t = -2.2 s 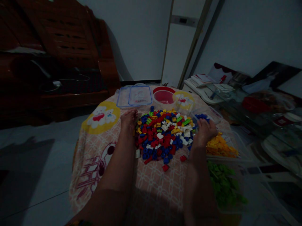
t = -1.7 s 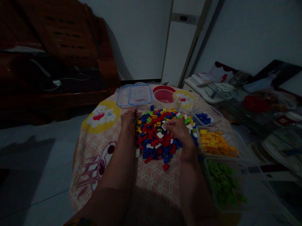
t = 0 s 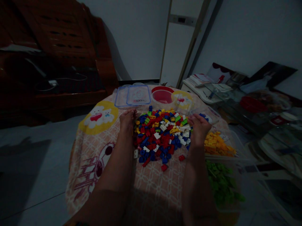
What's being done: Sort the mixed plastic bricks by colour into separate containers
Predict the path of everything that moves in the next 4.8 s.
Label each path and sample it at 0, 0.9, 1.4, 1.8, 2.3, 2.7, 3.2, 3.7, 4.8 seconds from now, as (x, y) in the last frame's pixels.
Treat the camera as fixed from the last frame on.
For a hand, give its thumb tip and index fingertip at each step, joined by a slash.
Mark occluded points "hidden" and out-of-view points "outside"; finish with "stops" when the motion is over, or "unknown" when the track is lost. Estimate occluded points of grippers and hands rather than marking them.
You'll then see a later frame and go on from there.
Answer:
right hand: (192, 116)/(193, 115) (141, 144)/(141, 143) (152, 132)/(150, 134) (195, 116)/(196, 118) (182, 118)/(182, 118) (164, 133)/(159, 131) (165, 130)/(162, 133) (163, 133)/(160, 132) (162, 128)/(160, 127)

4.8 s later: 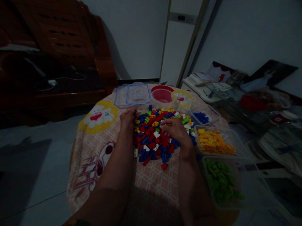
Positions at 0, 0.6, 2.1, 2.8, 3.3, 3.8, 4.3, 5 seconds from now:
red brick: hidden hidden hidden (152, 124) (153, 109) hidden hidden hidden
red brick: hidden hidden hidden hidden hidden hidden (157, 116) (158, 109)
left hand: (135, 111)/(135, 110) (135, 111)/(135, 110) (141, 109)/(141, 109) (153, 126)/(152, 124) (153, 104)/(152, 106) (158, 100)/(156, 97) (156, 116)/(156, 116) (158, 113)/(159, 110)
right hand: (162, 127)/(159, 127) (142, 141)/(143, 140) (191, 118)/(189, 114) (190, 118)/(187, 115) stops

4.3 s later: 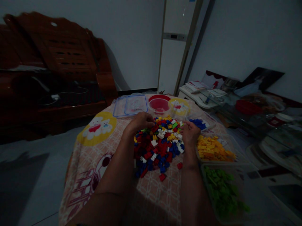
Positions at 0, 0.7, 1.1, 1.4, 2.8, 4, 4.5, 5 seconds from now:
red brick: (154, 124) (156, 118) hidden hidden hidden hidden hidden hidden
left hand: (154, 125)/(153, 125) (156, 121)/(156, 118) (157, 113)/(156, 109) (159, 115)/(159, 110) (158, 113)/(158, 108) (158, 116)/(157, 115) (157, 110)/(155, 107) (122, 106)/(121, 106)

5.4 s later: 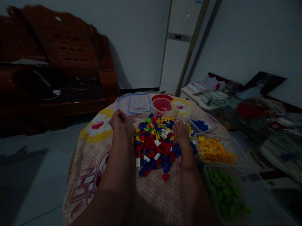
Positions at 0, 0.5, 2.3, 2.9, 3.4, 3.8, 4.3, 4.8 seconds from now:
small white brick: hidden hidden (166, 136) (166, 136) (166, 137) (165, 138) (164, 134) (184, 118)
left hand: (120, 113)/(119, 111) (121, 114)/(119, 114) (125, 114)/(123, 114) stops
right hand: (174, 127)/(172, 121) (174, 128)/(171, 124) (186, 114)/(187, 112) (169, 130)/(168, 133) (164, 138)/(166, 137) (166, 142)/(167, 140) (166, 138)/(166, 138) (185, 118)/(187, 115)

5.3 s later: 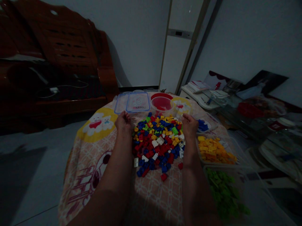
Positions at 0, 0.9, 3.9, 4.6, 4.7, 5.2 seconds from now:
white rectangular brick: (136, 163) (136, 163) (136, 163) (150, 145) (152, 143) (160, 133)
left hand: (126, 112)/(124, 113) (126, 112)/(124, 112) (126, 113)/(124, 113) (119, 113)/(117, 111) (120, 113)/(118, 111) (122, 112)/(120, 112)
right hand: (183, 119)/(182, 114) (163, 139)/(160, 140) (177, 118)/(177, 115) unknown

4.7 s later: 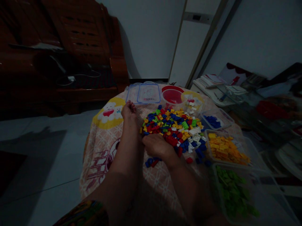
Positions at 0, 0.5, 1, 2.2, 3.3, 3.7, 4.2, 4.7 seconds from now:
white rectangular brick: (161, 135) (170, 126) hidden hidden hidden hidden hidden hidden
left hand: (130, 103)/(129, 101) (133, 103)/(131, 102) (135, 104)/(134, 103) (136, 104)/(134, 102) (138, 103)/(136, 102) (138, 103)/(136, 102) (135, 103)/(134, 102) (134, 103)/(132, 102)
right hand: (147, 147)/(144, 147) (171, 130)/(166, 124) (196, 111)/(199, 107) (153, 144)/(151, 140) (194, 110)/(195, 107) (176, 126)/(175, 126) (166, 145)/(162, 143) unknown

